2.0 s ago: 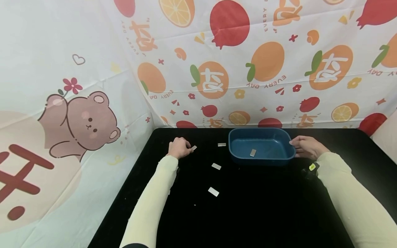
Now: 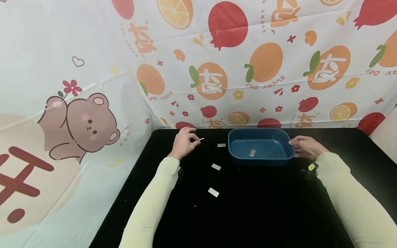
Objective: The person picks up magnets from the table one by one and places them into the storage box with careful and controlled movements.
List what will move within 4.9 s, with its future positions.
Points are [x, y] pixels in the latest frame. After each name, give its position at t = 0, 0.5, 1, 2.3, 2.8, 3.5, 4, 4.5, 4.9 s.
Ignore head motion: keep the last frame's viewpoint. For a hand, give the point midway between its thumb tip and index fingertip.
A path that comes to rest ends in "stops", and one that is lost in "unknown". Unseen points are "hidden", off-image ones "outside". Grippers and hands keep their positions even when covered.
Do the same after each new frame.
small silver rectangular magnet: [201, 139] [208, 138] [214, 137] [233, 134] [243, 133] [252, 137] [249, 133] [251, 136] [251, 138]
left hand: [189, 142] [195, 140] [201, 140] [221, 136] [230, 136] [239, 139] [236, 136] [238, 137] [239, 138]

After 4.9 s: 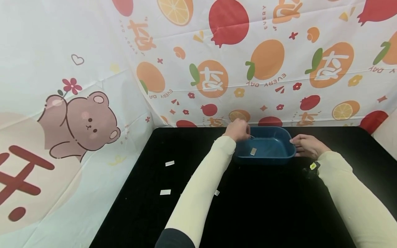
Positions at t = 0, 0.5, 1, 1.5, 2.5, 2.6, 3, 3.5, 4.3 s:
small silver rectangular magnet: [252, 136] [251, 138] [251, 141] [253, 150] stops
left hand: [239, 137] [240, 138] [242, 140] [244, 138] [231, 135] [229, 135] [219, 135] [210, 136] [208, 142]

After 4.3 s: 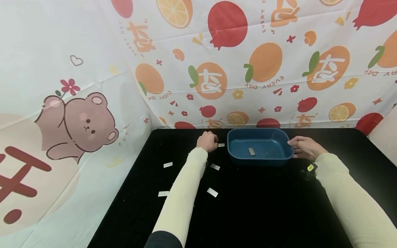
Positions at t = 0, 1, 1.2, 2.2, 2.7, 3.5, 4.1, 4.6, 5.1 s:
small silver rectangular magnet: [221, 145] [221, 145] [221, 145] [221, 144] [221, 144] [218, 136] [218, 135] [220, 134] [225, 134]
left hand: [207, 143] [208, 145] [208, 145] [208, 145] [207, 145] [205, 138] [205, 137] [207, 135] [212, 135]

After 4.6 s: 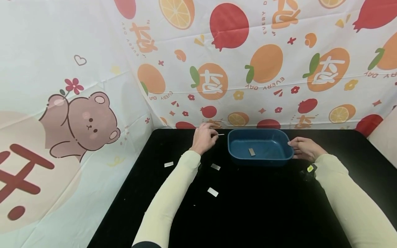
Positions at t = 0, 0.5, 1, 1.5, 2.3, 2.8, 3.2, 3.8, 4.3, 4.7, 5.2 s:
small silver rectangular magnet: [221, 134] [226, 134] [229, 134] [232, 134] [241, 134] [242, 135] [242, 134] [244, 132] [245, 136] [247, 139] [248, 141]
left hand: [208, 135] [213, 135] [216, 135] [218, 135] [228, 134] [229, 136] [229, 134] [232, 132] [234, 135] [237, 139] [237, 141]

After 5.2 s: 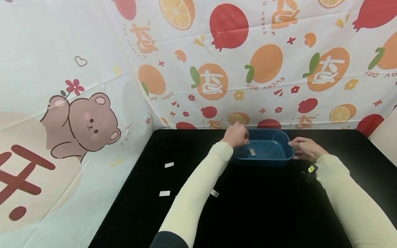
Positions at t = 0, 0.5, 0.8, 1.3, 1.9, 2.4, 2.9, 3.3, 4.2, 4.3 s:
small silver rectangular magnet: [248, 141] [249, 142] [249, 142] [247, 152] stops
left hand: [238, 141] [238, 142] [239, 142] [240, 142] [232, 140] [226, 140] [214, 134] [197, 135] [171, 142] [169, 146]

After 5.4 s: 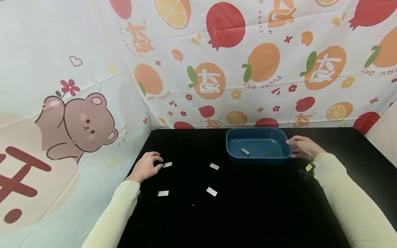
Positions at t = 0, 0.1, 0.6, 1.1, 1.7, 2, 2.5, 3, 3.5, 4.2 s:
small silver rectangular magnet: [167, 165] [167, 165] [168, 164] [167, 163] [167, 163] [167, 163] [167, 162] [173, 155] [181, 150] [196, 144]
left hand: [151, 164] [152, 164] [154, 167] [152, 168] [153, 168] [153, 168] [154, 166] [159, 158] [168, 152] [182, 146]

